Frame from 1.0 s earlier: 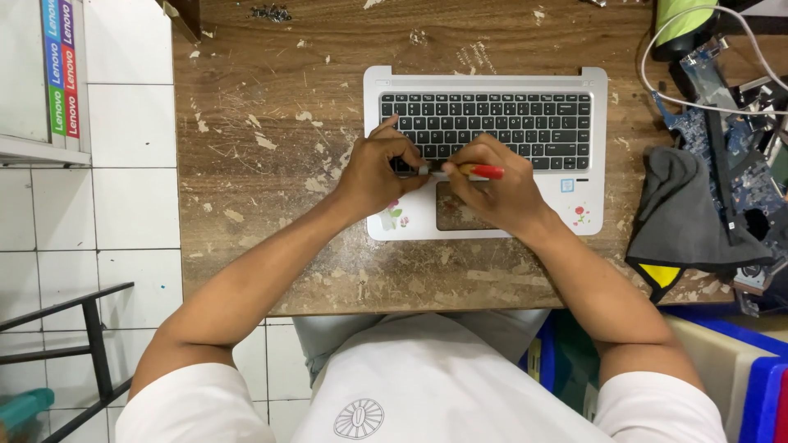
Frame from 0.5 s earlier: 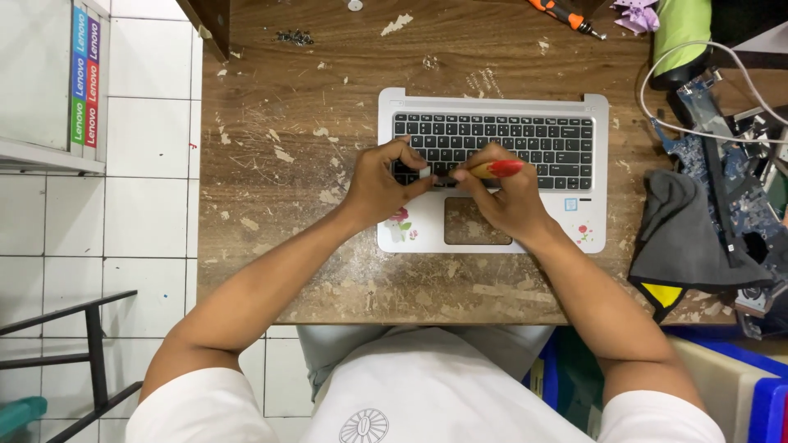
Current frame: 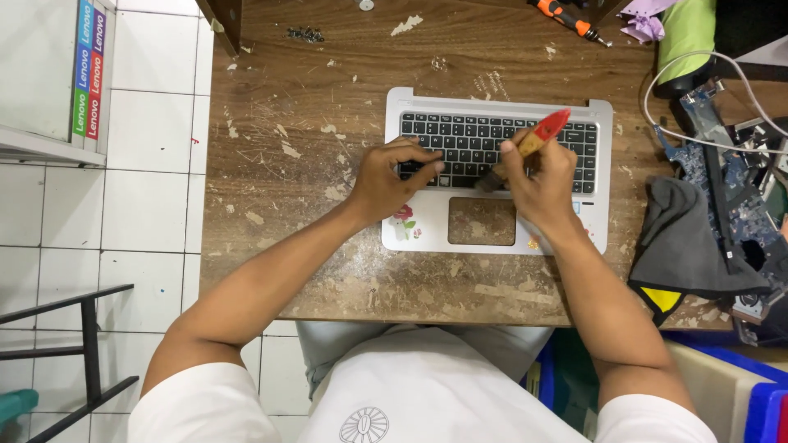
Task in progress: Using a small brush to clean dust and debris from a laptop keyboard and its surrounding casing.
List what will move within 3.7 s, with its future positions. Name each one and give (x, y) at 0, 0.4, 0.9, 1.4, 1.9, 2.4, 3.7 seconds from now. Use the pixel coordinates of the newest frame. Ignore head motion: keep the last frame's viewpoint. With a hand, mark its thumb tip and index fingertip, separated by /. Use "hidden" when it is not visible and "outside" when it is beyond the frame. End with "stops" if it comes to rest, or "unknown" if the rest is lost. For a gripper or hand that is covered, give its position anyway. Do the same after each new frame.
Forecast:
small brush with red and yellow handle: (524, 148) (510, 154) (519, 148) stops
small black keycap: hidden (440, 159) (445, 167) (442, 170) (443, 177) (443, 174) (442, 180)
left hand: (440, 167)/(440, 160) (433, 160)/(442, 160) (439, 164)/(447, 169) (438, 164)/(441, 173) (429, 163)/(435, 155) (432, 172)/(435, 147) (431, 181)/(440, 139)
right hand: (505, 143)/(508, 151) (500, 157)/(530, 112) (441, 175)/(442, 161) (443, 178)/(439, 165) (450, 192)/(446, 172) (445, 181)/(445, 168) (450, 178)/(454, 173)

